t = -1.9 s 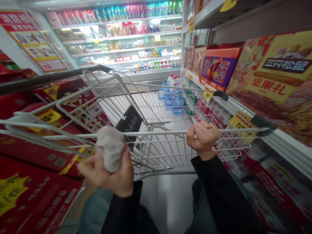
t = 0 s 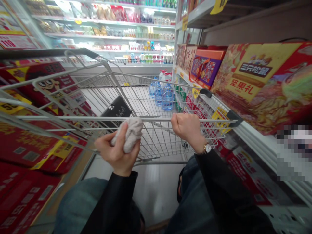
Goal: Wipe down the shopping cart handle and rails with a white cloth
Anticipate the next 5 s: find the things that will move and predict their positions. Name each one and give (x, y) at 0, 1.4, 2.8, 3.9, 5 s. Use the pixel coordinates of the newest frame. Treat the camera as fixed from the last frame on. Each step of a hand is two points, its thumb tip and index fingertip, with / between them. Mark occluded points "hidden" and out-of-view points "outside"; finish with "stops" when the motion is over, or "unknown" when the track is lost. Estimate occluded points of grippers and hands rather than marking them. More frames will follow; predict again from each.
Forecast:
white cloth: (131, 133) (137, 138) (120, 140) (133, 143) (143, 146)
left hand: (138, 138)/(122, 127) (140, 141)/(123, 130) (132, 142)/(114, 134) (140, 146)/(124, 137) (148, 148)/(133, 138)
right hand: (173, 115)/(177, 125) (177, 121)/(176, 124) stops

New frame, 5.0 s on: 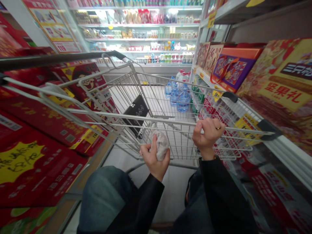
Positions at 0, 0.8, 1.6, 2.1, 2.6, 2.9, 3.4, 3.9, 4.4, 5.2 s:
white cloth: (160, 144) (141, 141) (163, 147) (157, 144) (150, 145) (154, 146) (161, 150) (164, 149) (168, 151) (145, 149)
left hand: (164, 147)/(151, 136) (151, 143)/(139, 134) (168, 149)/(160, 137) (163, 147)/(150, 136) (158, 147)/(147, 137) (158, 148)/(151, 139) (163, 151)/(159, 142) (166, 153)/(163, 143) (171, 153)/(166, 144) (152, 150)/(141, 141)

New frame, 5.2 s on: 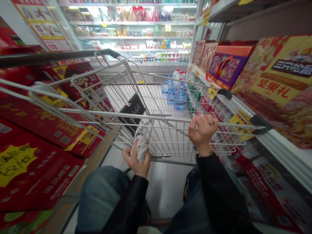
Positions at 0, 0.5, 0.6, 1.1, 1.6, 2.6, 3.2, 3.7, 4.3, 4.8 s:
white cloth: (142, 148) (145, 148) (147, 149) (150, 149) (148, 151) (161, 153) (163, 155) (156, 153) (162, 157) (165, 158)
left hand: (149, 149)/(137, 140) (152, 151)/(143, 142) (153, 151)/(142, 142) (155, 152)/(145, 142) (154, 153)/(148, 144) (162, 155)/(159, 146) (163, 157)/(164, 148) (157, 157)/(159, 148) (161, 158)/(166, 150) (164, 159)/(170, 151)

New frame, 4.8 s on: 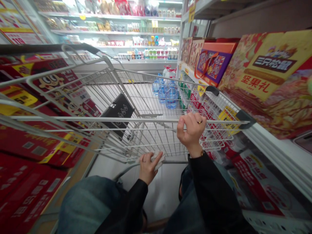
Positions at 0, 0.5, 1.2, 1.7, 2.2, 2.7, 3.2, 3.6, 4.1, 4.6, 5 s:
white cloth: (156, 161) (160, 155) (165, 157) (163, 147) (156, 140) (166, 160) (167, 155) (152, 137) (162, 160) (152, 147) (149, 150)
left hand: (155, 162)/(161, 152) (160, 158)/(165, 149) (167, 157)/(171, 150) (163, 149)/(164, 139) (159, 146)/(157, 134) (169, 158)/(173, 152) (169, 154)/(173, 146) (157, 143)/(155, 132) (165, 159)/(168, 153) (153, 150)/(152, 141) (151, 151)/(150, 143)

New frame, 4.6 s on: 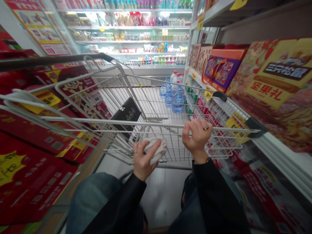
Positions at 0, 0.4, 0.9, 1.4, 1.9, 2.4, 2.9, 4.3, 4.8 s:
white cloth: (156, 150) (154, 152) (157, 162) (142, 140) (150, 152) (151, 164) (121, 136) (116, 148) (137, 157)
left hand: (157, 152)/(157, 143) (156, 153)/(155, 145) (158, 162)/(162, 155) (146, 145)/(141, 134) (151, 153)/(149, 145) (151, 162)/(154, 155) (131, 140)/(117, 130) (123, 146)/(110, 137) (136, 161)/(135, 153)

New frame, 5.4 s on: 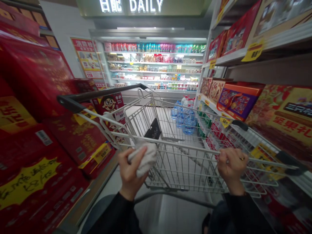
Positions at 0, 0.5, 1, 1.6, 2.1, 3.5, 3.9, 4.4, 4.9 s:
white cloth: (145, 157) (104, 131) (123, 149) (141, 172) (138, 154) (141, 161) (135, 154) (151, 178) (155, 180)
left hand: (148, 161)/(144, 149) (118, 138)/(102, 124) (128, 153)/(120, 140) (141, 173)/(142, 163) (140, 158)/(138, 147) (145, 164)/(141, 154) (139, 159)/(134, 148) (155, 182)/(152, 171) (160, 183)/(157, 171)
right hand: (222, 153)/(220, 155) (211, 146)/(207, 148) (152, 136)/(158, 144) (153, 135)/(158, 144) (154, 133)/(159, 141) stops

